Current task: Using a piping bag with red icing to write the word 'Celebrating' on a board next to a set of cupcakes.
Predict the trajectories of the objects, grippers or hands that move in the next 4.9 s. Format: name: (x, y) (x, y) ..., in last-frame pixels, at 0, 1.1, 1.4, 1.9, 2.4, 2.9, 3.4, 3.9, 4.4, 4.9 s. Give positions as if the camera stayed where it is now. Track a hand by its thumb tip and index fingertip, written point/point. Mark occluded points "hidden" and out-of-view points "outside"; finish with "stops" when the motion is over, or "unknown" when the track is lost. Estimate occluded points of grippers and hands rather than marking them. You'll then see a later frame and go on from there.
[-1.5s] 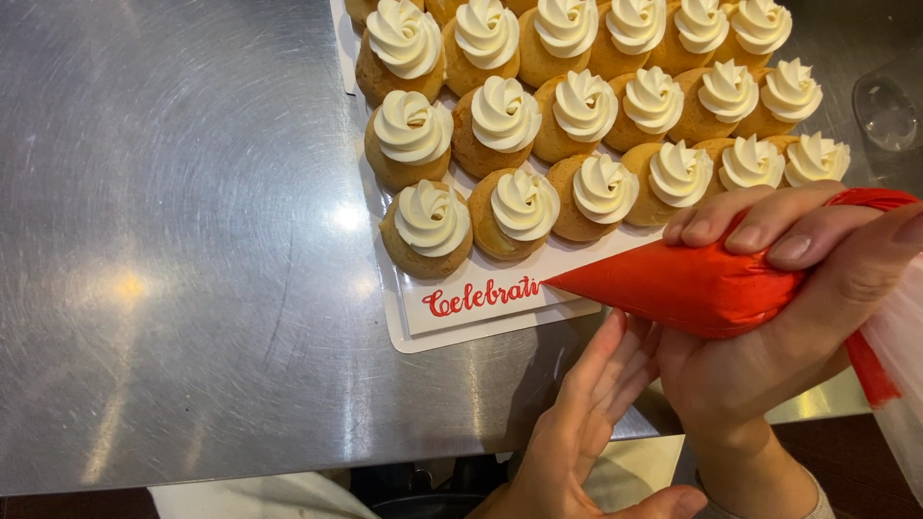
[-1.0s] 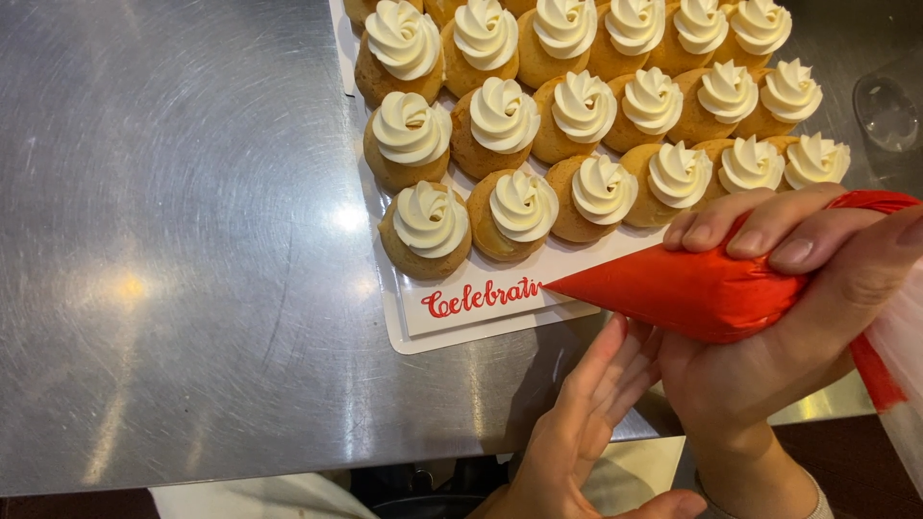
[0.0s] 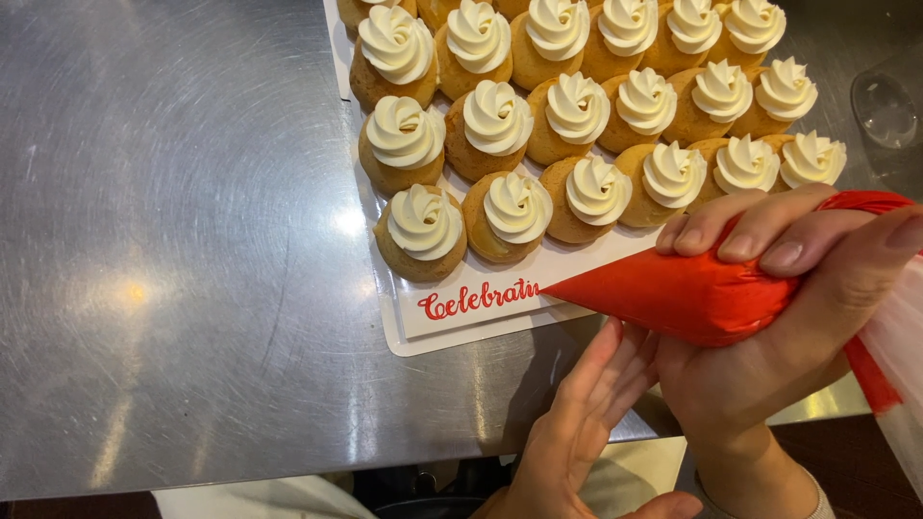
red icing piping bag: (710, 294) (710, 285) (712, 286) (711, 289) (715, 291) (722, 289) (727, 283) (729, 290) (726, 288) (720, 287)
right hand: (909, 235)/(783, 271) (916, 226)/(786, 262) (911, 228)/(786, 261) (914, 231)/(785, 265) (915, 228)/(788, 267) (918, 224)/(792, 262) (922, 237)/(790, 252) (920, 253)/(800, 255) (917, 255)/(798, 255) (898, 257)/(794, 255)

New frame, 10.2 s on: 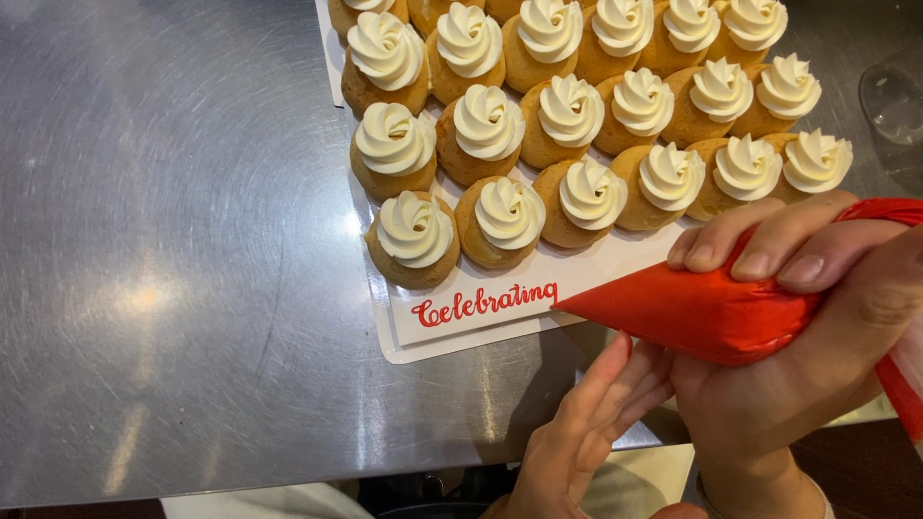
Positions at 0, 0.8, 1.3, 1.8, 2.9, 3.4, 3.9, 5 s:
red icing piping bag: (724, 311) (726, 305) (733, 305) (733, 303) outside outside outside outside
left hand: outside/(625, 340) outside/(629, 337) outside/(630, 337) outside/(632, 337) (813, 336)/(819, 324) (809, 293)/(790, 287) (766, 404)/(785, 389) (795, 417)/(737, 396)
right hand: (907, 256)/(792, 282) (918, 260)/(801, 272) (921, 253)/(803, 269) outside/(808, 273) outside outside outside outside

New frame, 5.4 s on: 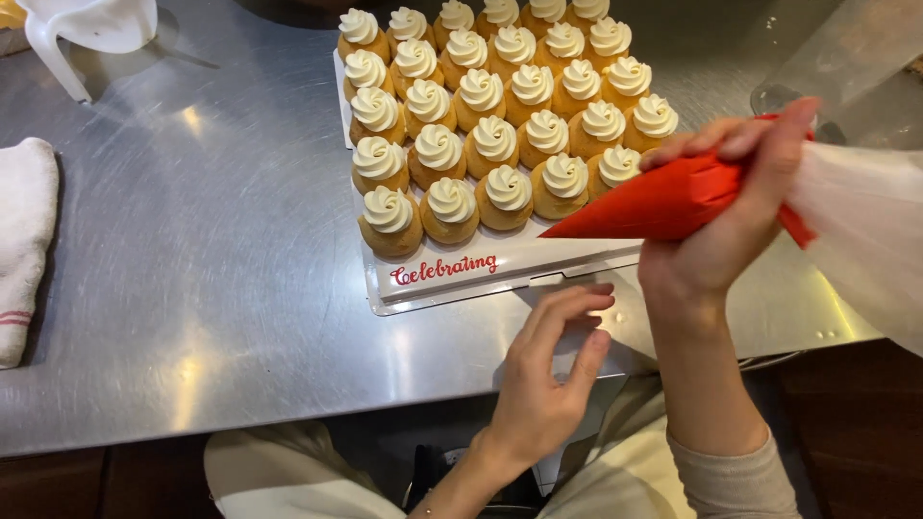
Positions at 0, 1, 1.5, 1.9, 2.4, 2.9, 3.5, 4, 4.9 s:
red icing piping bag: (692, 198) (698, 213) outside hidden hidden hidden hidden hidden hidden
left hand: (602, 333)/(609, 304) (400, 415)/(400, 409) unknown
right hand: (799, 121)/(724, 158) (770, 159)/(746, 147) unknown

